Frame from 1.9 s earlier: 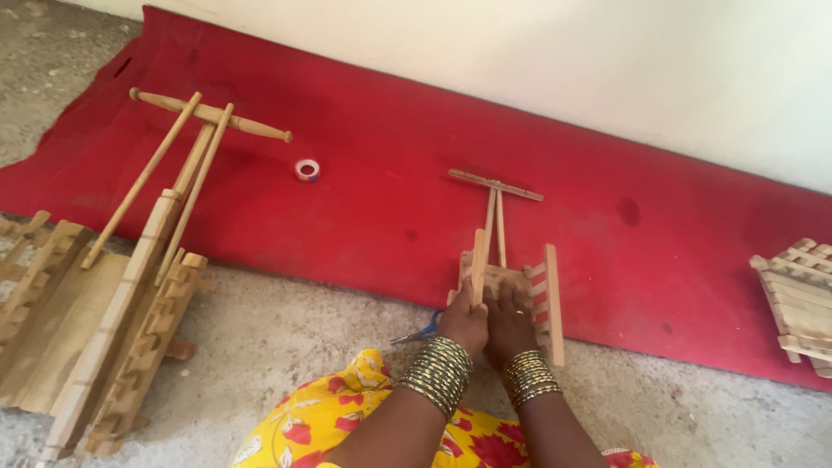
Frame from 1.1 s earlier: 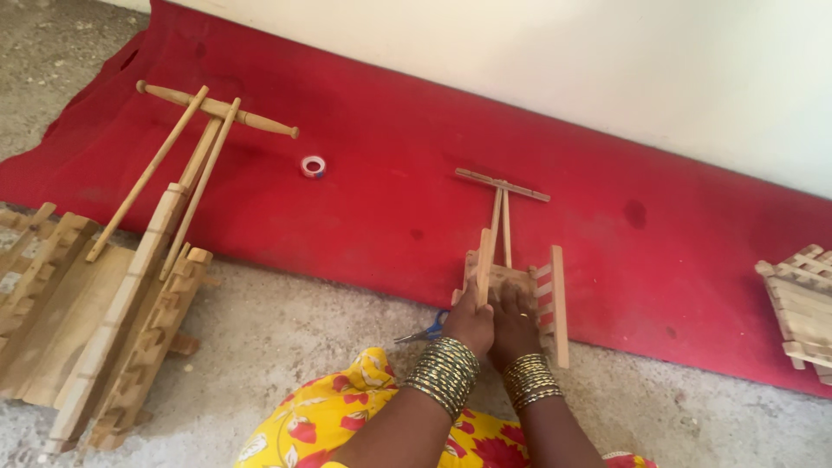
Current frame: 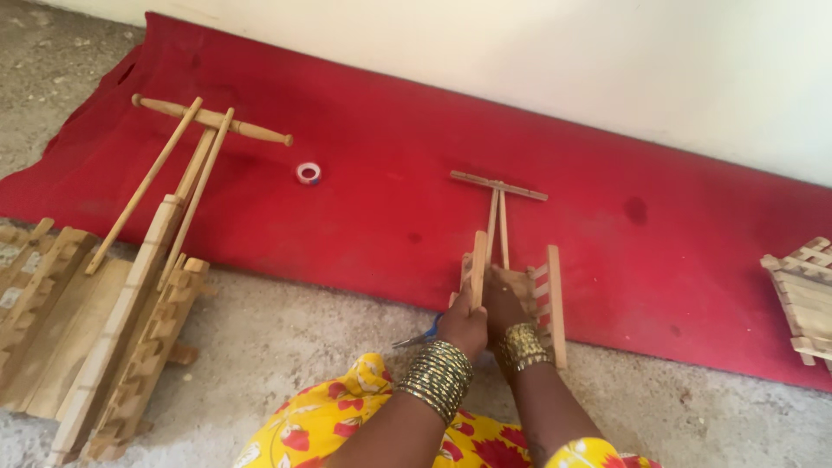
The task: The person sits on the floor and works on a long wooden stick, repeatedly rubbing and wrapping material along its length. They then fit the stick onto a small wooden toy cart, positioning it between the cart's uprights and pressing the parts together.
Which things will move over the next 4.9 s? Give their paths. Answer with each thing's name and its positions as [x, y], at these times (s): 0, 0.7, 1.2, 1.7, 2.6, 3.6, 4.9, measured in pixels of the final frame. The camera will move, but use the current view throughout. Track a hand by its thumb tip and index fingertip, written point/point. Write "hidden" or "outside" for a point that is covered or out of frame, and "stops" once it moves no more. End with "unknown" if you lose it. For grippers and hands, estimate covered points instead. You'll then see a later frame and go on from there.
right hand: [471, 305]/[474, 271] [483, 342]/[481, 303] [481, 353]/[486, 312] [488, 353]/[510, 312] [479, 324]/[490, 279] [489, 334]/[496, 297] [486, 358]/[506, 325]

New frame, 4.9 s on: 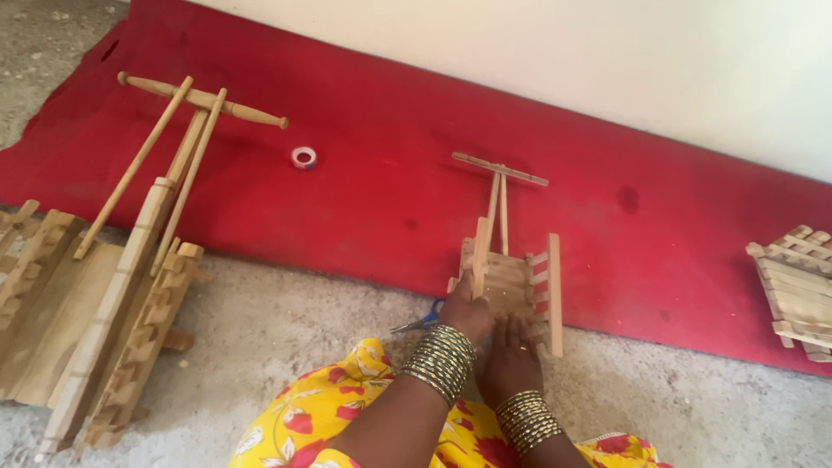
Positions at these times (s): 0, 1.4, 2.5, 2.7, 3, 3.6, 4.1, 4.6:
left hand: [480, 297]/[467, 265] [477, 296]/[462, 265] [462, 265]/[471, 257] [455, 265]/[482, 273] [452, 262]/[479, 270] [454, 260]/[477, 275] [460, 263]/[484, 279] [459, 260]/[472, 264]
right hand: [480, 344]/[500, 311] [473, 332]/[474, 294] [486, 328]/[477, 322] [485, 315]/[475, 309] [485, 288]/[476, 287] [488, 282]/[473, 284] [489, 282]/[477, 274] [485, 231]/[480, 227]

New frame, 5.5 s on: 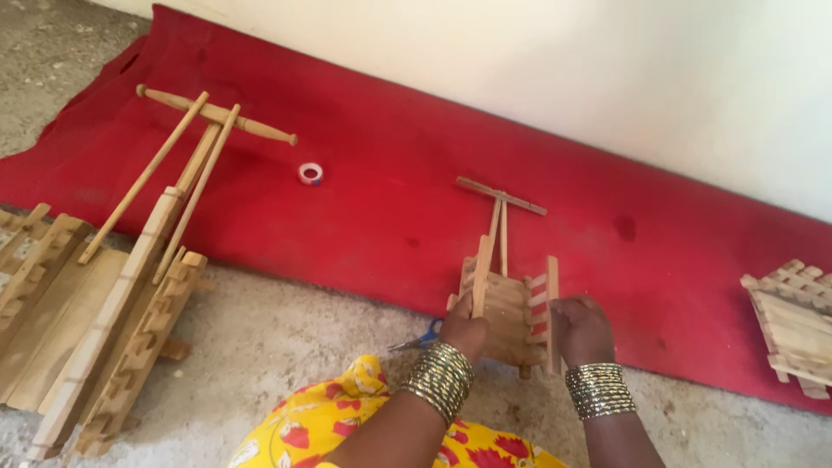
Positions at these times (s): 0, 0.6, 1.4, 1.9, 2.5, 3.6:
left hand: [482, 322]/[488, 289] [482, 320]/[487, 287] [477, 315]/[473, 284] [464, 317]/[462, 286] [464, 314]/[463, 282] [470, 314]/[466, 285]
right hand: [562, 320]/[558, 315] [560, 326]/[556, 319] [545, 328]/[543, 326] [540, 346]/[531, 347] [551, 323]/[549, 310] [552, 329]/[547, 321]

